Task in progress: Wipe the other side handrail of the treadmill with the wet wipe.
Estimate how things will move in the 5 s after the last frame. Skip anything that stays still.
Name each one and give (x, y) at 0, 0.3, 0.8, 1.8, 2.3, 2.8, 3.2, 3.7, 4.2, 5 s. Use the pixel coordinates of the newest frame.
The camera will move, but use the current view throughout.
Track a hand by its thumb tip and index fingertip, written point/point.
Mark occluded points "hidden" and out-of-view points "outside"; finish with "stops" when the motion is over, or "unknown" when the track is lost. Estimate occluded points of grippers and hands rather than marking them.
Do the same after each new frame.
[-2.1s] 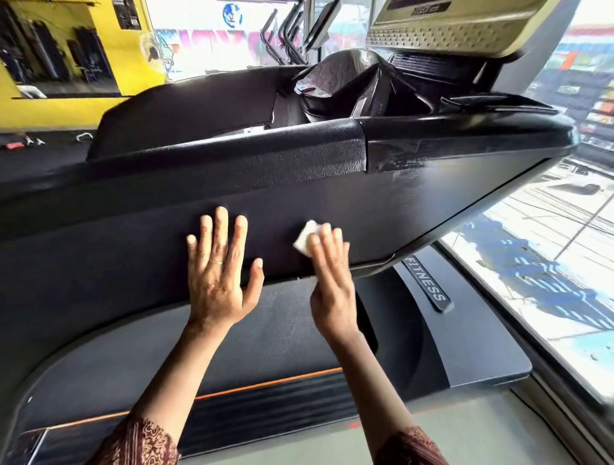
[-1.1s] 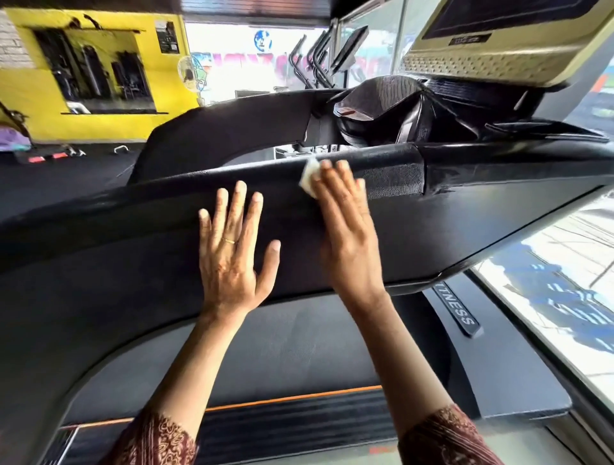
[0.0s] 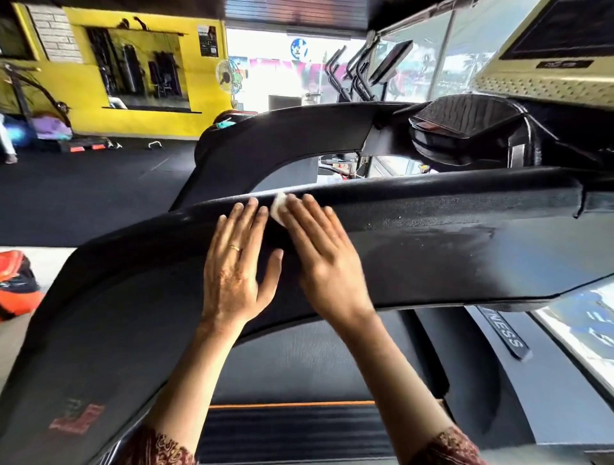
white wet wipe: (281, 208) (347, 204) (394, 237) (427, 264) (440, 295) (483, 306) (471, 268) (504, 265) (475, 247) (454, 254)
left hand: (275, 241)/(258, 207) (287, 245)/(271, 208) (337, 256)/(322, 216) (426, 272)/(419, 259) (442, 283)/(443, 280) (458, 282)/(441, 292) (437, 276)/(429, 284) (427, 269)/(420, 230) (421, 257)/(412, 215) (357, 265)/(349, 227)
right hand: (321, 237)/(311, 206) (355, 258)/(353, 209) (397, 282)/(385, 249) (450, 291)/(445, 274) (444, 291)/(447, 272) (491, 289)/(502, 279) (467, 279)/(476, 256) (486, 269)/(503, 246) (460, 274)/(463, 247) (416, 270)/(429, 245)

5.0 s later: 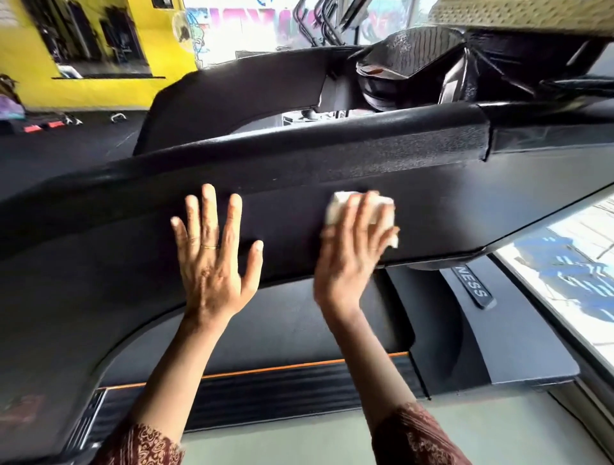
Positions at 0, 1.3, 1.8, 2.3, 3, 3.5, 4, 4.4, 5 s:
white wet wipe: (361, 214) (283, 160) (202, 172) (174, 210) (121, 168) (8, 195) (5, 186) (24, 211) (72, 222)
left hand: (252, 235)/(228, 192) (160, 242)/(135, 195) (148, 234)/(119, 189) (129, 252)/(104, 205) (59, 241)/(24, 201) outside outside outside (4, 259)/outside
right hand: (322, 235)/(334, 205) (269, 176)/(294, 146) (198, 207)/(201, 174) (196, 227)/(190, 195) (106, 194)/(99, 173) (10, 202)/(20, 191) outside/(20, 185) (44, 227)/(49, 197) (77, 239)/(102, 204)

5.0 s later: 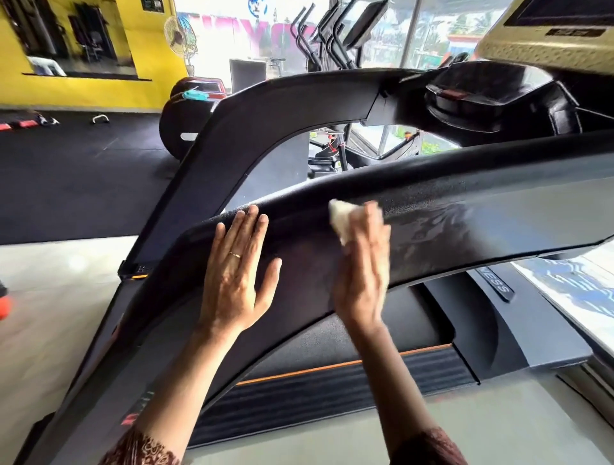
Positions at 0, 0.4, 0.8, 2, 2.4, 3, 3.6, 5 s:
white wet wipe: (343, 219) (279, 255) (322, 213) (190, 228) (131, 294) (120, 333) (147, 350) (159, 331)
left hand: (272, 252)/(255, 214) (264, 260)/(252, 222) (216, 274)/(200, 240) (160, 316)/(141, 286) (124, 351)/(116, 326) (131, 361)/(117, 332) (102, 365)/(111, 335) (139, 319)/(178, 323)
right hand: (361, 232)/(370, 204) (313, 244)/(310, 222) (306, 240)/(302, 217) (201, 250)/(193, 228) (115, 327)/(128, 309) (125, 351)/(117, 329) (130, 372)/(128, 356) (164, 337)/(176, 321)

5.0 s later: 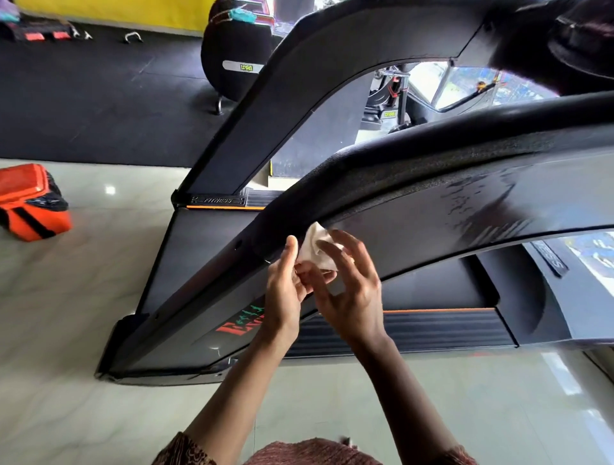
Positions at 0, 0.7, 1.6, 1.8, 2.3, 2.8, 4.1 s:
white wet wipe: (317, 247) (370, 189) (316, 206) (292, 214) (387, 188) (325, 241) (412, 271)
left hand: (304, 233)/(330, 244) (305, 218)/(290, 192) (268, 253)/(263, 221) (259, 262)/(251, 233) (288, 261)/(269, 225) (301, 255)/(279, 217) (317, 263)/(319, 220)
right hand: (325, 253)/(327, 241) (383, 203)/(380, 171) (333, 212)/(329, 187) (305, 229)/(295, 207) (388, 219)/(392, 187) (331, 260)/(318, 237) (383, 282)/(415, 266)

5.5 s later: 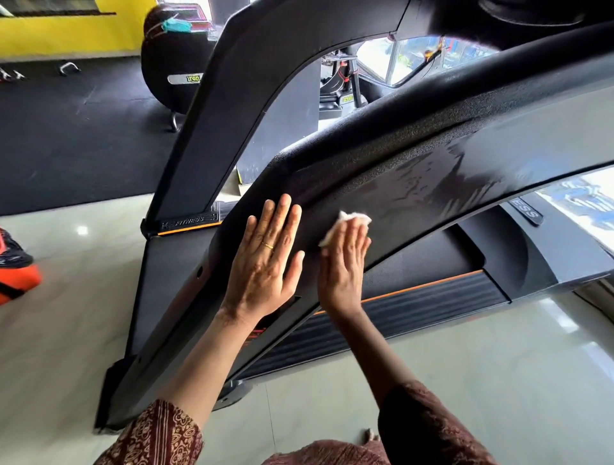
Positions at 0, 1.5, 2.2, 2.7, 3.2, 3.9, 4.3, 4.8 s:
white wet wipe: (345, 226) (489, 140) (405, 231) (468, 197) (523, 176) outside outside (611, 98)
left hand: (298, 246)/(290, 201) (382, 196)/(376, 145) (399, 217)/(418, 172) (467, 187)/(486, 140) (530, 155)/(553, 98) (546, 144)/(584, 85) (527, 148)/(557, 94) (465, 169)/(483, 120)
right hand: (333, 241)/(344, 212) (487, 157)/(496, 127) (423, 238)/(406, 220) (478, 207)/(486, 180) (518, 195)/(531, 168) outside outside (588, 123)/outside

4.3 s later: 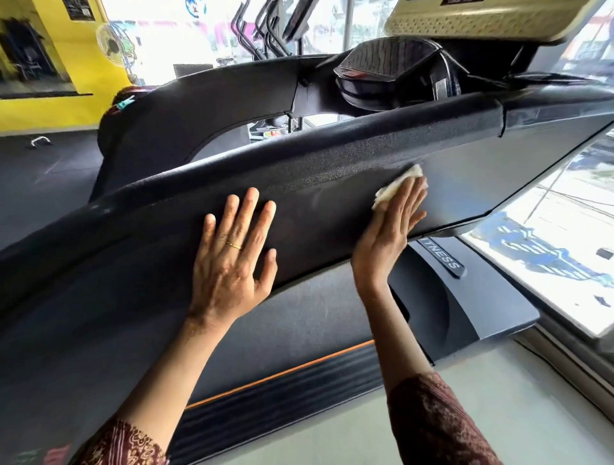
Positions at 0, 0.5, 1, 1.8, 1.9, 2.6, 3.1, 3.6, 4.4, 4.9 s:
white wet wipe: (395, 187) (346, 190) (322, 226) (230, 237) (198, 261) (80, 230) (213, 182) (432, 138) (409, 161) (480, 185)
left hand: (267, 242)/(260, 196) (199, 268)/(186, 224) (161, 288)/(142, 247) (111, 305)/(85, 260) (106, 308)/(77, 264) (103, 298)/(69, 253) (203, 263)/(167, 219) (339, 212)/(325, 165) (366, 217)/(356, 173) (387, 224)/(390, 183)
right hand: (376, 205)/(396, 184) (330, 214)/(358, 196) (289, 247)/(315, 224) (221, 265)/(232, 235) (196, 288)/(203, 255) (100, 251)/(104, 212) (233, 209)/(211, 173) (419, 167)/(426, 134) (433, 185)/(433, 154) (476, 211)/(480, 185)

